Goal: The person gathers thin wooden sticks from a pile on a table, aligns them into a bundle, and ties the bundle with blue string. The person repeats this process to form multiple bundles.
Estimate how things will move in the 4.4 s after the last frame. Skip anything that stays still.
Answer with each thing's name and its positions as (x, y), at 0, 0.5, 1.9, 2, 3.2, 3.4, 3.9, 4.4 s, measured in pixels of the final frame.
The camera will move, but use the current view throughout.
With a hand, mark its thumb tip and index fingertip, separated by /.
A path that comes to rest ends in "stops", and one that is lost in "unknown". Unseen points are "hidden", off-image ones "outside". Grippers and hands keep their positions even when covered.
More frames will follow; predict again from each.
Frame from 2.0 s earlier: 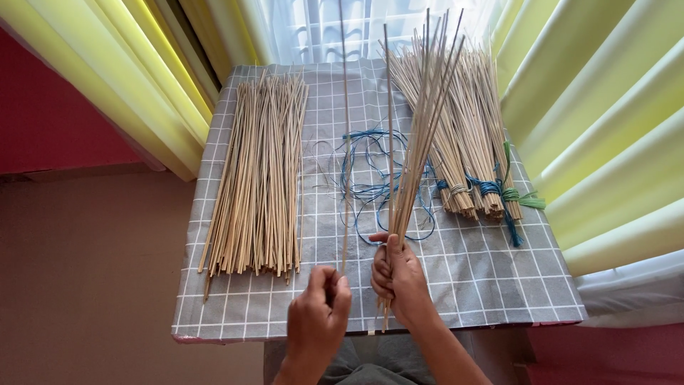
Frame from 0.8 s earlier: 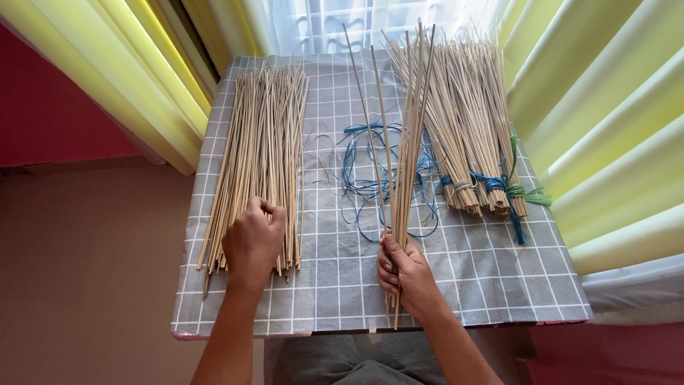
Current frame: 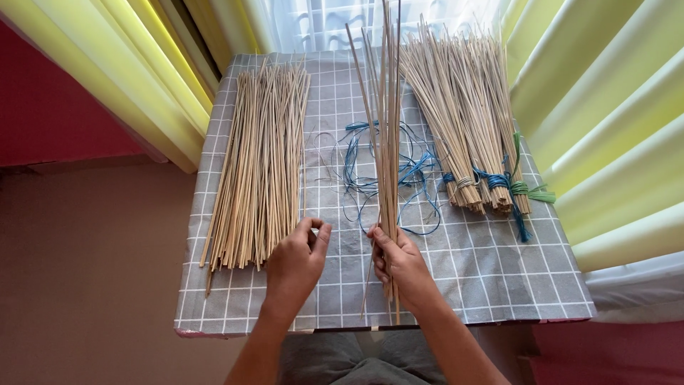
bundle of thin wooden sticks: (388, 171) (334, 180) (330, 165) (337, 168) (381, 177) (378, 173) (379, 165) (390, 163)
left hand: (328, 230)/(323, 232) (325, 170)/(358, 172) (337, 182)/(358, 197) (346, 193)/(356, 198) (272, 206)/(258, 213) (269, 205)/(260, 213) (325, 237)/(330, 245) (365, 252)/(364, 248)
right hand: (376, 232)/(369, 236) (350, 255)/(343, 263) (353, 271)/(364, 283) (359, 265)/(369, 277) (379, 252)/(384, 267) (376, 254)/(381, 269) (371, 247)/(357, 260) (383, 244)/(378, 256)

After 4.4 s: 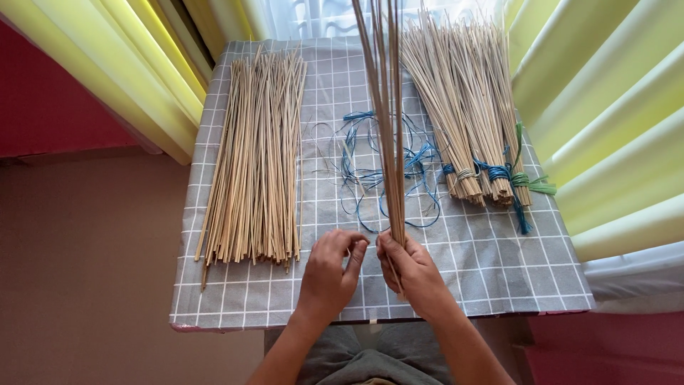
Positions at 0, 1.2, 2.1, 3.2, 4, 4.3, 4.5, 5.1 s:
bundle of thin wooden sticks: (391, 155) (400, 171) (399, 167) (375, 168) (396, 168) (401, 174) (398, 174) (369, 163)
thin wooden stick: hidden hidden (269, 172) (310, 179) (360, 168) hidden hidden hidden
left hand: (365, 246)/(364, 242) (273, 204)/(257, 210) (273, 221)/(272, 236) (349, 235)/(353, 251) (367, 232)/(362, 243) (260, 247)/(246, 266) (270, 260)/(252, 270) (337, 271)/(333, 284)
right hand: (383, 238)/(379, 250) (389, 235)/(381, 248) (388, 236)/(379, 249) (372, 245)/(364, 256) (381, 240)/(373, 242) (388, 237)/(374, 240) (386, 238)/(372, 241) (357, 233)/(339, 230)

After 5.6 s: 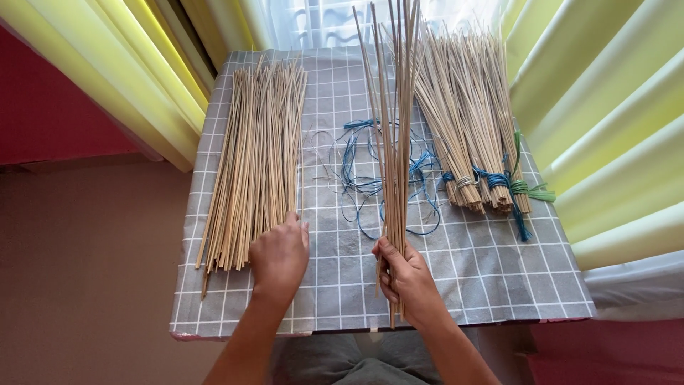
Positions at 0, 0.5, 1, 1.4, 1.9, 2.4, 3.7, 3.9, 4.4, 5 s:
bundle of thin wooden sticks: (397, 171) (401, 171) (390, 166) (394, 171) (399, 181) (403, 175) (397, 175) (383, 165) (389, 170) (393, 179)
thin wooden stick: hidden (310, 171) (372, 185) hidden hidden hidden hidden hidden hidden hidden
thin wooden stick: hidden hidden hidden hidden hidden hidden (285, 185) (362, 187) hidden hidden
left hand: (304, 228)/(292, 224) (315, 224)/(296, 224) (357, 260)/(350, 261) (279, 218)/(274, 217) (274, 215)/(268, 222) (342, 232)/(345, 230) (295, 215)/(294, 221) (359, 248)/(355, 255) (279, 218)/(268, 221) (270, 217)/(265, 225)
right hand: (382, 241)/(375, 254) (384, 241)/(376, 252) (374, 232)/(357, 228) (380, 238)/(372, 241) (382, 245)/(375, 249) (383, 238)/(374, 246) (381, 236)/(366, 241) (368, 234)/(351, 229) (371, 241)/(362, 246) (372, 239)/(364, 245)

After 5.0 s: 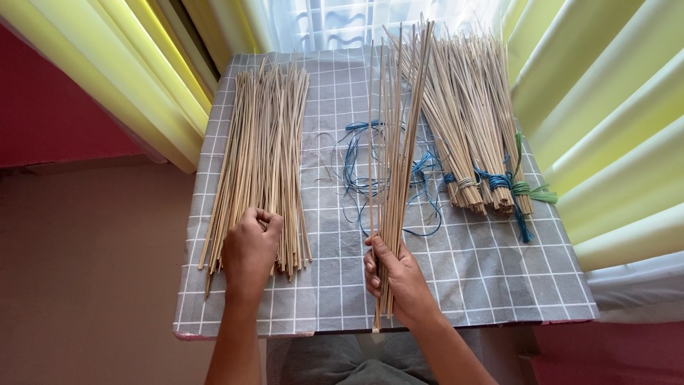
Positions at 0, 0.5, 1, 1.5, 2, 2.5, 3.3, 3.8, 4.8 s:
thin wooden stick: hidden hidden hidden (266, 171) (338, 170) (371, 174) (375, 175) hidden hidden
thin wooden stick: hidden hidden hidden hidden hidden hidden (258, 178) (364, 193) hidden
left hand: (275, 218)/(270, 225) (268, 219)/(264, 215) (270, 224)/(251, 209) (256, 219)/(251, 221) (335, 230)/(342, 226) (341, 228)/(345, 229) (249, 219)/(245, 225) (350, 259)/(350, 261) (299, 208)/(295, 209)
right hand: (376, 239)/(367, 245) (375, 238)/(367, 245) (375, 240)/(366, 245) (375, 240)/(367, 246) (374, 241)/(364, 247) (375, 245)/(365, 247) (382, 245)/(369, 248) (368, 238)/(354, 227) (380, 242)/(371, 248)

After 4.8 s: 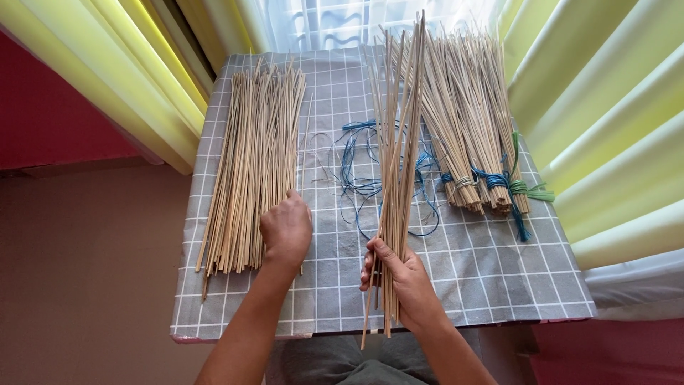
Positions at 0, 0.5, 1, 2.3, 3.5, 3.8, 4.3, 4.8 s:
bundle of thin wooden sticks: (399, 182) (404, 182) (389, 182) (400, 188) (394, 183) (395, 185) (384, 176) (389, 183)
thin wooden stick: (301, 166) (348, 199) hidden hidden hidden hidden hidden hidden
left hand: (296, 208)/(292, 210) (347, 222)/(349, 222) (367, 239)/(366, 241) (269, 204)/(268, 210) (257, 217)/(249, 224) (247, 214)/(243, 220) (351, 261)/(349, 262) (269, 216)/(263, 221)
right hand: (377, 242)/(368, 248) (377, 240)/(370, 247) (376, 248)/(370, 257) (385, 243)/(372, 247) (379, 248)/(364, 248) (377, 247)/(364, 248) (362, 234)/(347, 231) (372, 242)/(365, 249)

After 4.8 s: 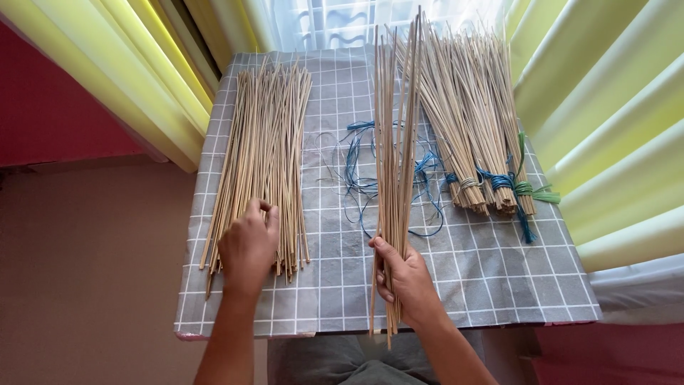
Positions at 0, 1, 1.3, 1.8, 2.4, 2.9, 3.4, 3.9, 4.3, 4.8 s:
bundle of thin wooden sticks: (395, 182) (397, 184) (379, 183) (383, 184) (385, 186) (387, 175) (403, 180) (401, 179) (402, 178) (380, 183)
thin wooden stick: hidden (291, 192) (341, 203) (354, 188) hidden hidden hidden hidden hidden hidden
thin wooden stick: hidden hidden hidden hidden (283, 181) (364, 177) hidden hidden hidden hidden
left hand: (274, 214)/(268, 219) (295, 215)/(299, 229) (356, 247)/(355, 251) (275, 215)/(265, 220) (284, 215)/(286, 222) (361, 264)/(355, 274) (269, 194)/(264, 196) (264, 178)/(254, 182) (257, 154)/(255, 157) (346, 214)/(348, 216)
right hand: (378, 241)/(370, 248) (377, 241)/(368, 243) (367, 249)/(360, 249) (373, 252)/(359, 246) (373, 249)/(360, 244) (371, 240)/(357, 235) (377, 242)/(370, 237) (377, 246)/(369, 245) (379, 240)/(367, 232) (362, 246)/(355, 246)

